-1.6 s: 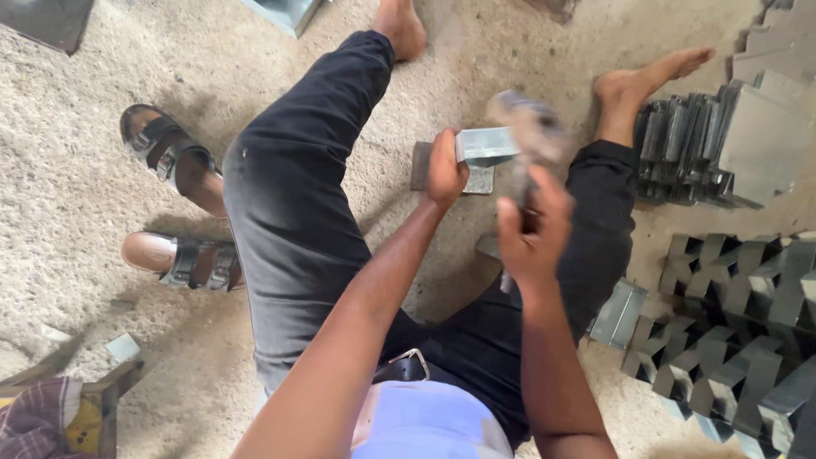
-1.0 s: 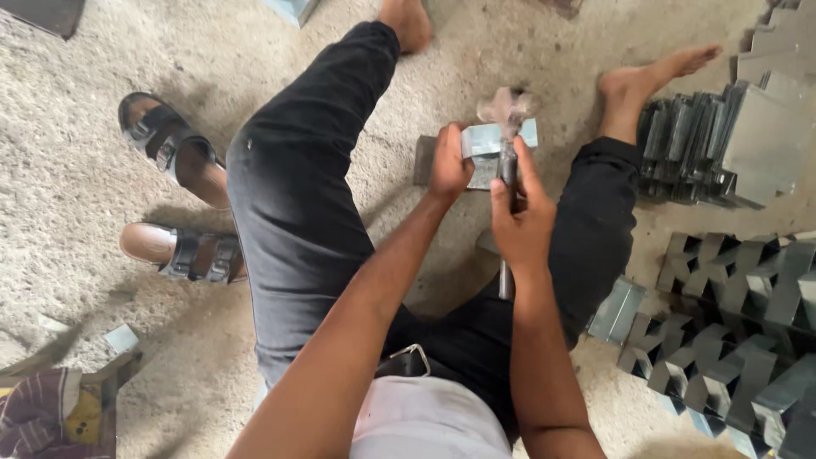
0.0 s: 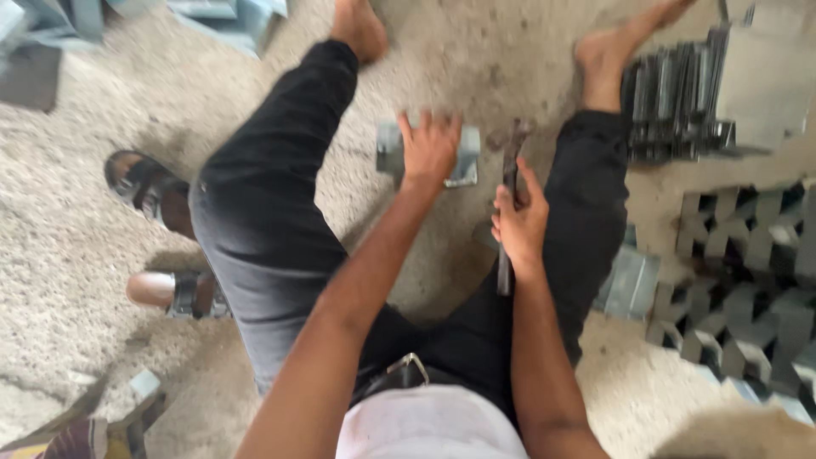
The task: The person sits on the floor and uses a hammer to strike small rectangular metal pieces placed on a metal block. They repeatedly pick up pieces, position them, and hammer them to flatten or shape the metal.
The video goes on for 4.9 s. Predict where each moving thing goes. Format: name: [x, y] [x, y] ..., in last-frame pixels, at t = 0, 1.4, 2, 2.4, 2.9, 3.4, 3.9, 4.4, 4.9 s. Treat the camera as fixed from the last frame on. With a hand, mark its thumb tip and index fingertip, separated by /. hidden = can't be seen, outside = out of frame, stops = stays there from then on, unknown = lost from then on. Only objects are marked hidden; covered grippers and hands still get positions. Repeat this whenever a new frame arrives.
ball-peen hammer: [510, 185] [582, 190] [560, 197] [480, 201] [497, 207] [490, 200] [476, 180] [450, 191] [450, 191]
shallow sheet-metal tray: [426, 150] [420, 147] [476, 133] [472, 138] [470, 133] [433, 172] [397, 106] outside outside
left hand: [446, 133]/[455, 111] [455, 120]/[440, 136] [436, 131]/[435, 116] [429, 135]/[433, 139] [429, 123]/[431, 135] [434, 132]/[421, 119] [374, 113]/[333, 97] [335, 47]/[320, 18] [387, 94]/[380, 71]
right hand: [497, 190]/[517, 158] [549, 214]/[598, 193] [540, 229]/[582, 195] [471, 223]/[487, 191] [487, 220]/[501, 191] [481, 204]/[496, 178] [470, 192]/[485, 163] [555, 212]/[584, 183] [711, 430]/[751, 440]

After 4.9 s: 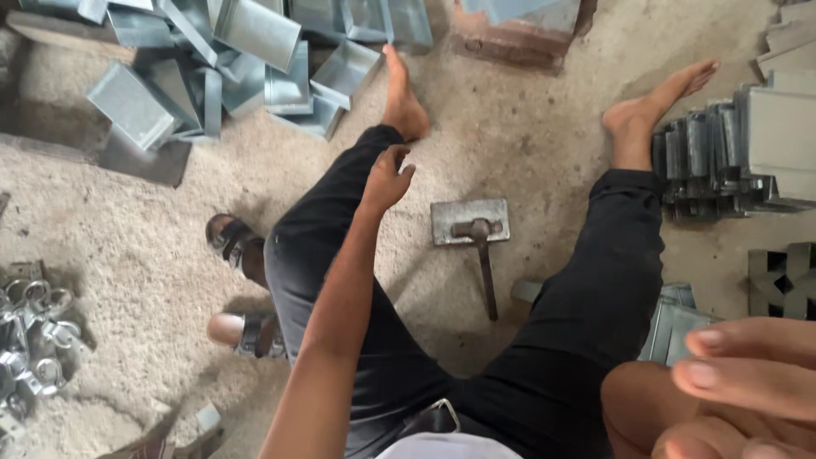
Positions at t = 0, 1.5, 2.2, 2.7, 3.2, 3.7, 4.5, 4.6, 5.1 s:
ball-peen hammer: [485, 259] [485, 259] [485, 259] [470, 263] [491, 238] [480, 211] [535, 217] [568, 212] [554, 219]
shallow sheet-metal tray: hidden [723, 265] [410, 206] [431, 217] [433, 227] [432, 229] [434, 192] [434, 195] [476, 184]
left hand: [412, 170]/[406, 154] [456, 217]/[454, 203] [398, 187]/[396, 171] [417, 202]/[416, 186] [434, 207]/[454, 193] [437, 207]/[456, 194] [451, 192]/[465, 173] [450, 196]/[461, 172] [445, 201]/[448, 180]
right hand: [652, 415]/[664, 404] [689, 281]/[700, 275] [403, 257]/[407, 254] [457, 250]/[464, 261] [484, 229]/[491, 218] [470, 223]/[481, 195] [516, 225]/[552, 195] [547, 221]/[592, 194] [528, 236]/[579, 204]

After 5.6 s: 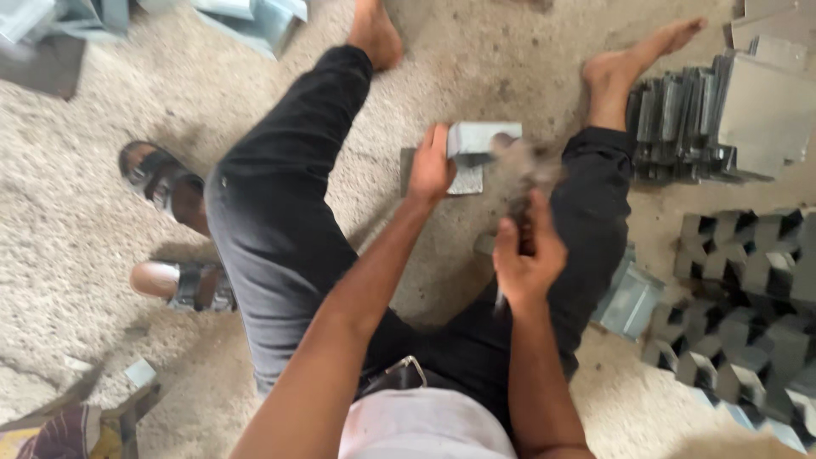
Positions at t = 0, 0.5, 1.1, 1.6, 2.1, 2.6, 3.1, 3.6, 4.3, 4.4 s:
ball-peen hammer: [524, 210] [598, 183] [526, 175] [535, 204] [480, 176] [490, 173] [484, 184] [493, 187] [486, 182] [499, 190]
shallow sheet-metal tray: [483, 140] [441, 151] [438, 152] [478, 128] [483, 135] [482, 133] [484, 133] [479, 134] [477, 127] [476, 135]
right hand: [506, 218]/[535, 187] [565, 190]/[593, 171] [514, 175]/[531, 147] [517, 213]/[551, 179] [470, 184]/[479, 139] [481, 188]/[495, 144] [479, 195]/[487, 151] [484, 195]/[498, 154] [480, 194]/[490, 153] [490, 201]/[507, 164]

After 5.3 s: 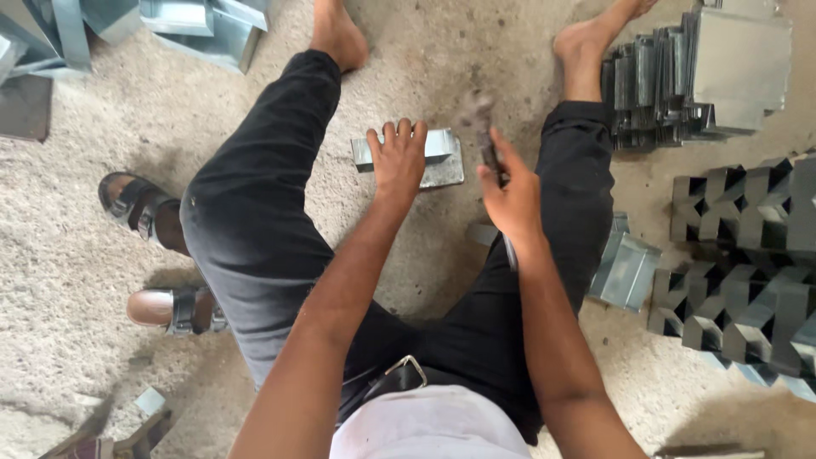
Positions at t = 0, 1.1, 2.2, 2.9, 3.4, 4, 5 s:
ball-peen hammer: [492, 163] [475, 168] [511, 174] [495, 230] [463, 211] [481, 205] [475, 202]
shallow sheet-metal tray: [403, 149] [400, 164] [409, 164] [460, 139] [461, 141] [456, 145] [406, 169]
left hand: [412, 138]/[418, 127] [412, 148]/[415, 115] [435, 141]/[423, 146] [424, 134]/[429, 142] [421, 141]/[427, 154] [417, 137]/[423, 145] [445, 166]/[431, 128]
right hand: [482, 157]/[499, 119] [468, 173]/[483, 145] [492, 181]/[524, 148] [483, 251]/[512, 213] [452, 225]/[461, 193] [470, 218]/[484, 183] [465, 200]/[483, 171]

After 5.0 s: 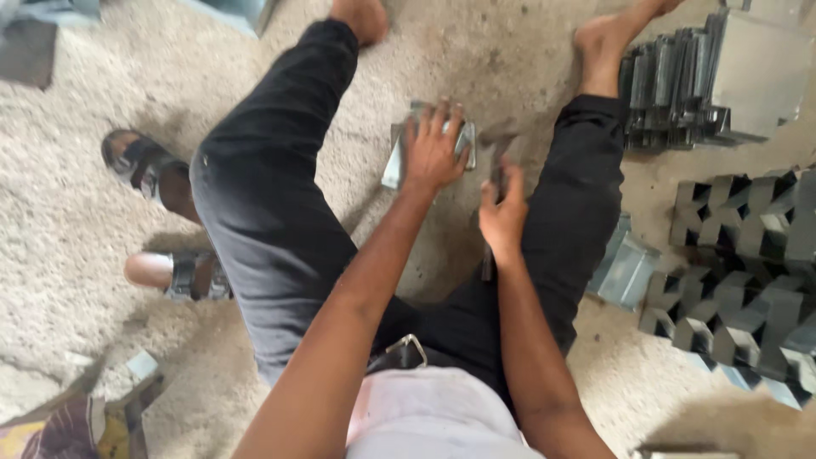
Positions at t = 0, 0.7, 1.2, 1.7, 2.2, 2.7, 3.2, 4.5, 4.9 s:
ball-peen hammer: [495, 189] [500, 170] [511, 178] [501, 176] [504, 192] [512, 194] [482, 191] [523, 158] [507, 165]
shallow sheet-metal tray: [425, 149] [427, 153] [426, 121] [431, 141] [401, 111] [422, 157] [422, 158] [425, 126] [425, 130]
left hand: [465, 150]/[455, 109] [462, 160]/[445, 102] [436, 129]/[441, 113] [453, 124]/[445, 124] [425, 140]/[427, 103] [432, 134]/[442, 117] [420, 134]/[444, 119] [447, 120]/[449, 115] [449, 122]/[451, 115]
right hand: [484, 186]/[506, 158] [489, 177]/[510, 152] [500, 174]/[531, 153] [494, 182]/[517, 151] [495, 193]/[511, 169] [500, 194]/[522, 166] [474, 180]/[486, 153] [508, 165]/[527, 137] [499, 166]/[513, 142]

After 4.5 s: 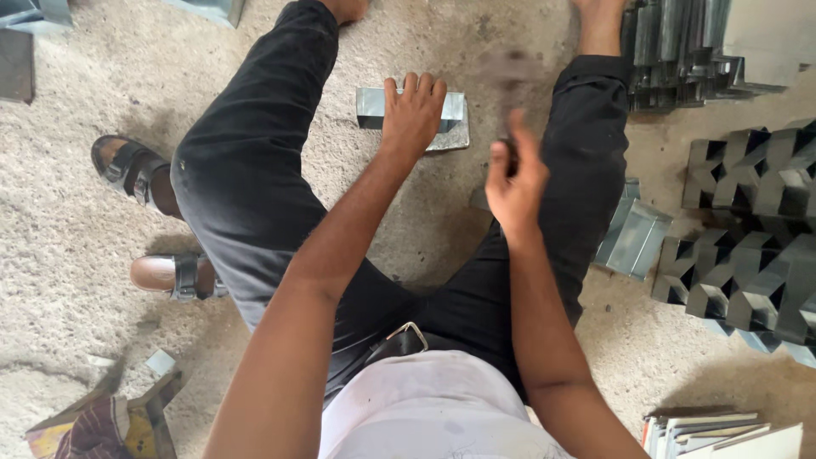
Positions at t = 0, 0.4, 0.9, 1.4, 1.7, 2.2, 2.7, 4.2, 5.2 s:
ball-peen hammer: [509, 134] [498, 141] [524, 150] [442, 119] [458, 120] [485, 146] [488, 152] [477, 150] [483, 163]
shallow sheet-metal tray: [409, 108] [410, 113] [451, 89] [454, 85] [456, 82] [415, 107] [413, 97] [412, 112] [414, 115]
left hand: [432, 100]/[434, 94] [434, 102]/[435, 94] [419, 107]/[418, 84] [423, 113]/[420, 90] [426, 111]/[418, 87] [389, 107]/[377, 74] [437, 124]/[430, 96] [382, 97]/[384, 89] [388, 102]/[373, 84]
right hand: [494, 142]/[511, 112] [489, 143]/[501, 116] [504, 162]/[547, 115] [437, 149]/[444, 105] [451, 148]/[459, 108] [469, 154]/[486, 123] [474, 158]/[491, 128] [464, 159]/[478, 133] [471, 166]/[489, 141]

